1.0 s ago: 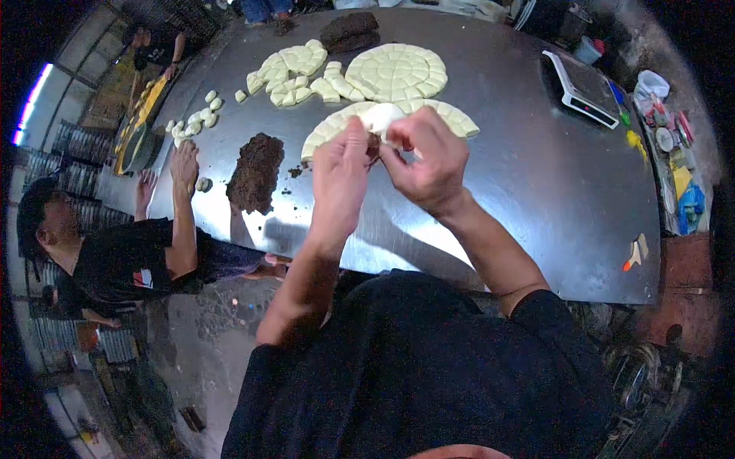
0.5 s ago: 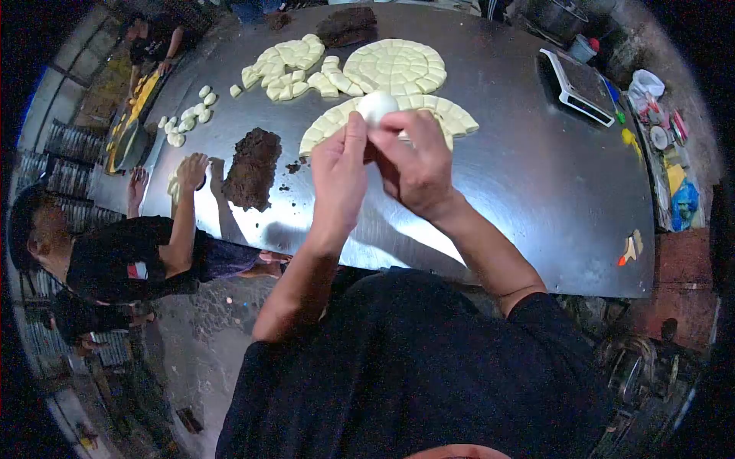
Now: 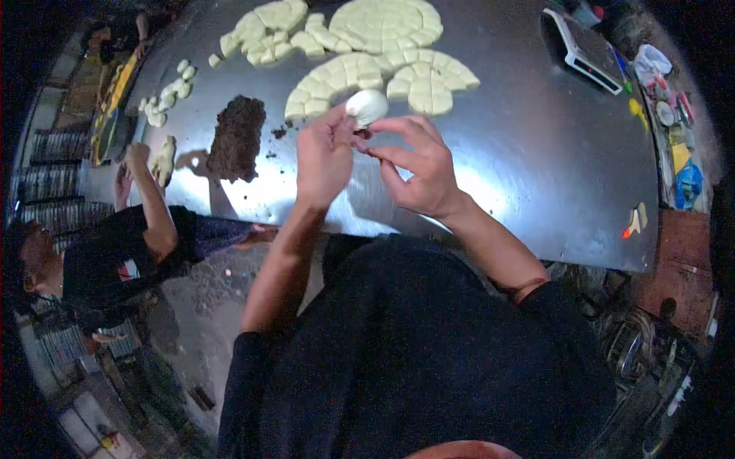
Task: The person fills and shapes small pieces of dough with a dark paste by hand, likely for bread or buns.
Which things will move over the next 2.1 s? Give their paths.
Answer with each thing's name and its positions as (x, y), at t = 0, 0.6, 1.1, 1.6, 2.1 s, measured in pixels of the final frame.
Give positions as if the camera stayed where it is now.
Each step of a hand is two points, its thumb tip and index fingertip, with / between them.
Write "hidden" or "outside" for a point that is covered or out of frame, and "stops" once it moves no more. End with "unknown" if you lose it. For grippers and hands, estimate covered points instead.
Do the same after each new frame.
filled white dough ball: (366, 108) (377, 182) (369, 188) hidden hidden
left hand: (355, 120)/(364, 118) (373, 179)/(367, 184) (295, 216)/(304, 217) (312, 217)/(318, 218) (334, 220)/(339, 221)
right hand: (390, 153)/(382, 146) (376, 103)/(363, 66) (355, 173)/(354, 161) (268, 108)/(267, 98) (443, 113)/(438, 98)

